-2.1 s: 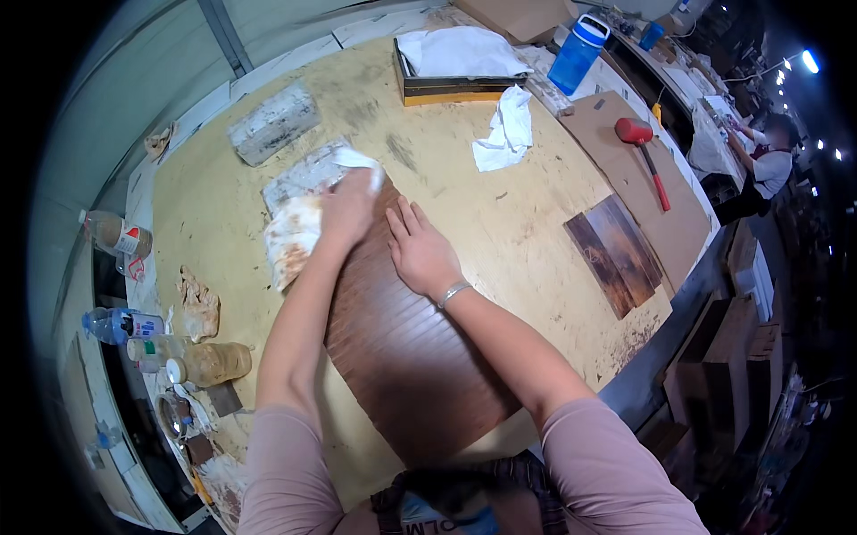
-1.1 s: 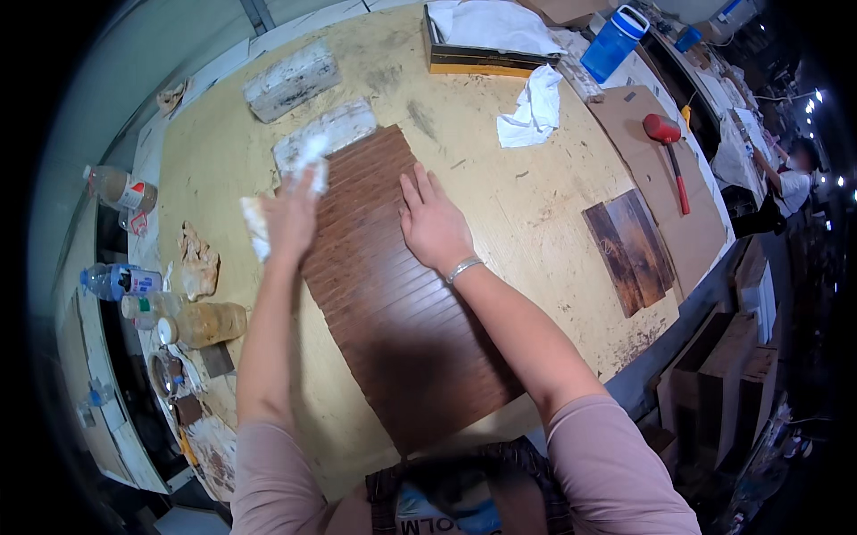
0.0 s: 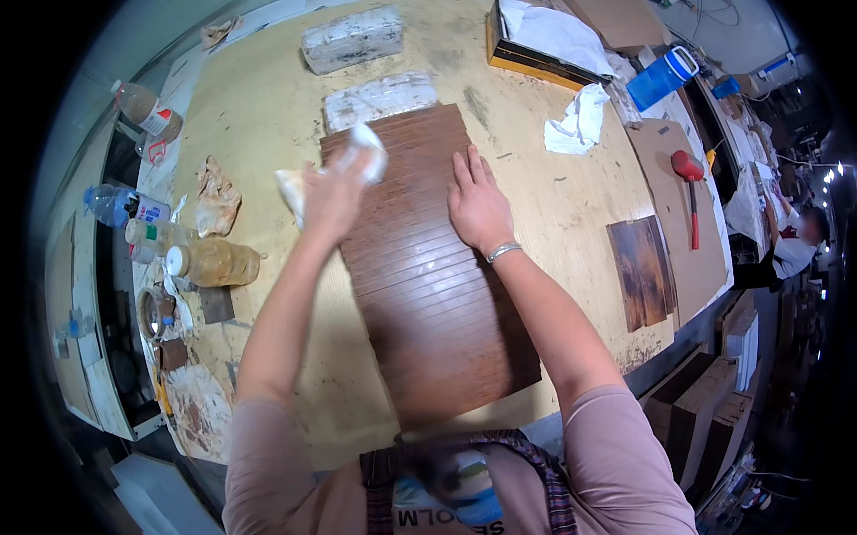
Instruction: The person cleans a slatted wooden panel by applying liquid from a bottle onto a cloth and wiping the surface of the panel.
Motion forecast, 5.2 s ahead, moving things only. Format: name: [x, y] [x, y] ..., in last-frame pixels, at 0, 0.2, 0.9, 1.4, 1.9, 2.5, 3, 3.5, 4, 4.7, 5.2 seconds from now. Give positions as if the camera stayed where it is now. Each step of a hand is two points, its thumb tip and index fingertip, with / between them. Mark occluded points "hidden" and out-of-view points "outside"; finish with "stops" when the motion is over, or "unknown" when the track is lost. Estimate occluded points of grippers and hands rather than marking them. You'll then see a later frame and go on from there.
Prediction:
stained white wiping cloth: [332, 174] [360, 188] [382, 173] [377, 164] [383, 194] [373, 331] [367, 327] [356, 340] [347, 335] [315, 369] [301, 389]
left hand: [358, 179]/[366, 152] [435, 218]/[453, 194] [456, 182]/[469, 161] [432, 195]/[445, 171] [399, 247]/[414, 221] [397, 385]/[416, 358] [371, 358]/[386, 332] [378, 376]/[388, 349] [350, 347]/[352, 324] [297, 393]/[282, 354] [266, 385]/[250, 368]
right hand: [454, 188]/[460, 156] [450, 184]/[457, 152] [464, 240]/[488, 201] [463, 246]/[487, 202] [469, 258]/[492, 215] [454, 407]/[447, 355] [455, 406]/[449, 353] [457, 406]/[453, 349] [453, 403]/[449, 347] [326, 350]/[333, 353] [326, 371]/[327, 357]

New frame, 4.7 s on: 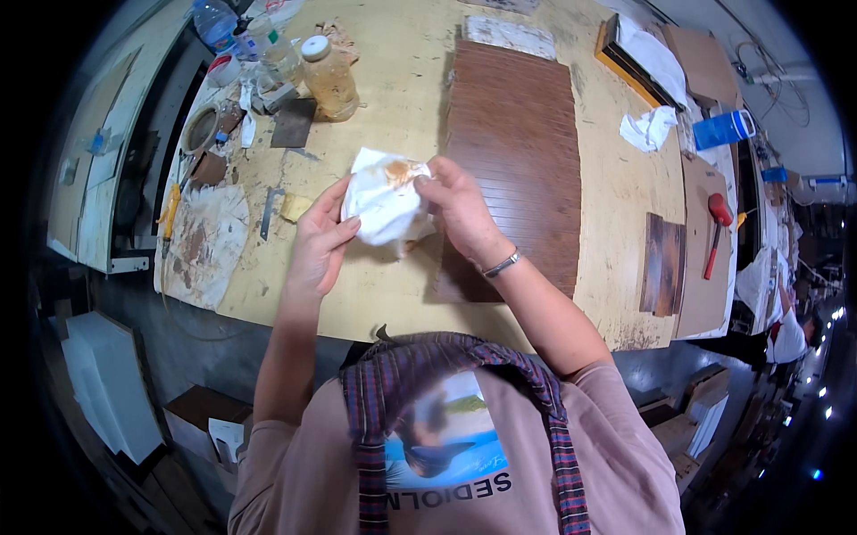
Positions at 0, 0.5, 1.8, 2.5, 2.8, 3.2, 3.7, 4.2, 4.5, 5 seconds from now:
stained white wiping cloth: [388, 198] [357, 218] [339, 190] [309, 191] [348, 193] [432, 214] [440, 181] [436, 205] [435, 201] [439, 181]
white-capped bottle of amber liquid: [329, 80] [329, 80] [383, 95] [336, 82] [344, 77] stops
left hand: [359, 213]/[356, 178] [320, 204]/[314, 180] [308, 172]/[324, 162] [282, 183]/[300, 167] [340, 183]/[359, 176] [450, 255]/[469, 239] [429, 216]/[455, 198] [433, 256]/[451, 232] [432, 251]/[451, 231] [439, 229]/[462, 209]
right hand: [413, 179]/[417, 187] [396, 206]/[402, 194] [382, 114]/[357, 111] [336, 109]/[333, 68] [346, 112]/[368, 55] [499, 322]/[510, 242] [501, 300]/[507, 244] stops

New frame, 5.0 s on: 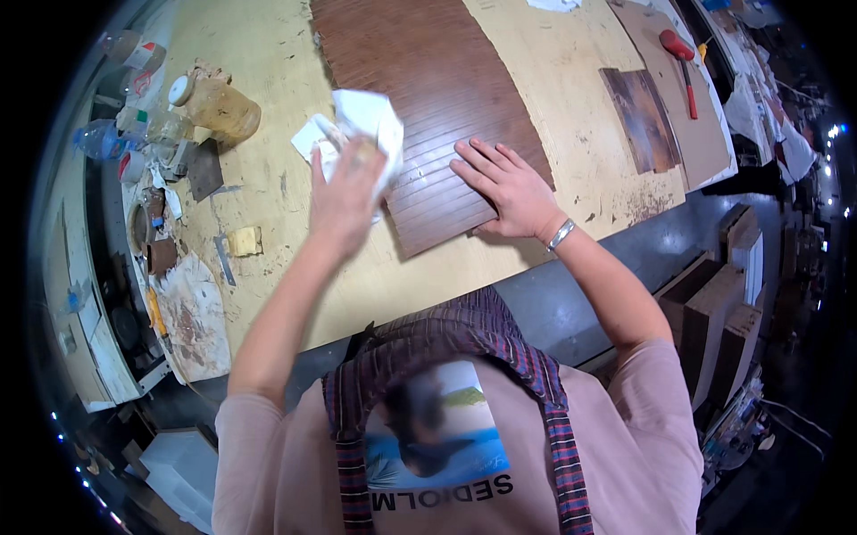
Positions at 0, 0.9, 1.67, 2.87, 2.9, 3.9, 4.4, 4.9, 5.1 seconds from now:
stained white wiping cloth: [354, 139] [484, 119] [487, 146] [462, 169] [456, 171] [416, 156] [400, 145] [426, 139] [417, 139]
left hand: [379, 184]/[392, 153] [475, 163]/[507, 138] [503, 212]/[531, 180] [494, 238]/[517, 202] [482, 241]/[504, 205] [417, 228]/[428, 193] [413, 208]/[426, 173] [405, 203]/[428, 172] [428, 199]/[447, 167]
right hand: [481, 223]/[456, 162] [498, 217]/[513, 150] [500, 202]/[503, 161] [505, 201]/[518, 147] [506, 198]/[519, 145] [491, 202]/[504, 127] [478, 175]/[493, 119] [484, 170]/[496, 119] [483, 169]/[495, 117]

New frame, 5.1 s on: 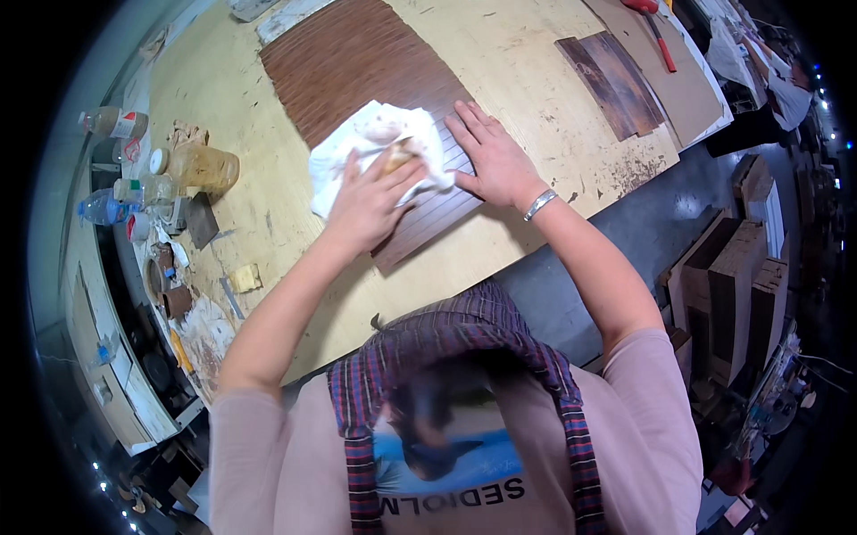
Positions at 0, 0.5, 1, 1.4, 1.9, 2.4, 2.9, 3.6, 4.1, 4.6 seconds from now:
stained white wiping cloth: [379, 156] [382, 137] [372, 150] [341, 177] [310, 203] [382, 191] [378, 202] [303, 232] [268, 248] [267, 241]
left hand: [401, 211]/[413, 176] [394, 213]/[402, 182] [366, 204]/[371, 168] [293, 224]/[316, 222] [250, 246]/[253, 250] [357, 267]/[354, 254] [338, 220]/[335, 212] [294, 251]/[264, 244] [229, 274]/[214, 254] [261, 243]/[260, 231]
right hand: [451, 171]/[452, 118] [450, 173]/[454, 118] [452, 172]/[452, 116] [395, 193]/[370, 125] [343, 154]/[346, 134] [444, 92]/[445, 88] [409, 157]/[394, 140] [257, 187]/[257, 188] [265, 187]/[264, 188] [238, 202]/[243, 203]

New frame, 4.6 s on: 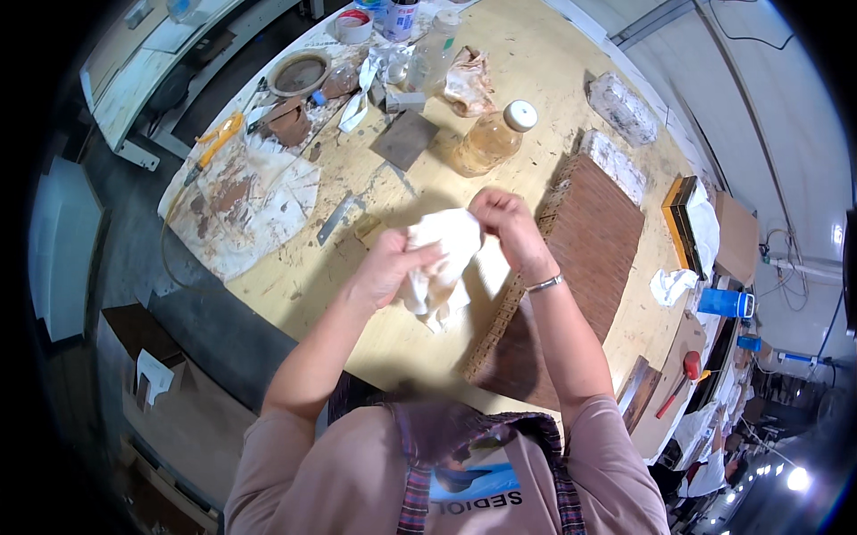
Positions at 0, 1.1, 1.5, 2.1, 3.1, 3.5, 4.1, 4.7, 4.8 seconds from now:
stained white wiping cloth: [441, 261] [429, 242] [420, 238] [470, 221] [574, 172] [594, 150] [586, 173] [593, 163] [589, 155]
white-capped bottle of amber liquid: [491, 140] [520, 196] [479, 179] [469, 127] stops
left hand: [436, 254]/[444, 244] [414, 217]/[424, 199] [394, 213]/[403, 194] [468, 199]/[477, 182] [583, 214]/[591, 209] [602, 193]/[608, 191] [580, 208]/[595, 202] [601, 198]/[614, 196] [584, 184]/[603, 184]
right hand: [470, 212]/[467, 215] [531, 200]/[515, 177] [479, 189]/[483, 162] [532, 169]/[557, 140] [615, 210]/[619, 200] [618, 208]/[616, 199] [630, 218]/[633, 208] [625, 220]/[628, 205] [627, 225]/[630, 210]

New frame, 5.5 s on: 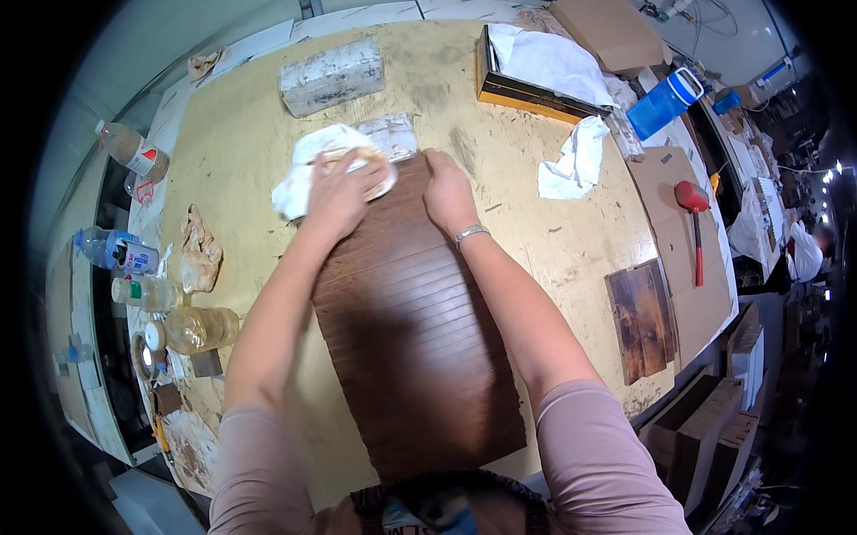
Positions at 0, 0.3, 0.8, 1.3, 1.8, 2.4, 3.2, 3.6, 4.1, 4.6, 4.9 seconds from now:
stained white wiping cloth: [325, 170] [322, 180] [295, 227] [293, 211] [250, 287] [317, 339] [249, 459] [312, 373] [305, 297] [315, 308] [303, 288]
left hand: [358, 192]/[383, 170] [363, 196]/[380, 170] [312, 262]/[317, 233] [314, 243]/[324, 217] [251, 330]/[252, 307] [333, 403]/[338, 384] [205, 473]/[209, 450] [361, 363]/[378, 347] [313, 286]/[323, 257] [356, 321]/[364, 292] [345, 279]/[349, 255]
right hand: [438, 174]/[429, 153] [431, 175]/[422, 153] [440, 172]/[431, 150] [437, 172]/[428, 150] [425, 173]/[429, 148] [388, 250]/[391, 201] [343, 452]/[302, 413] [435, 366]/[433, 310] [424, 373]/[428, 318] stops

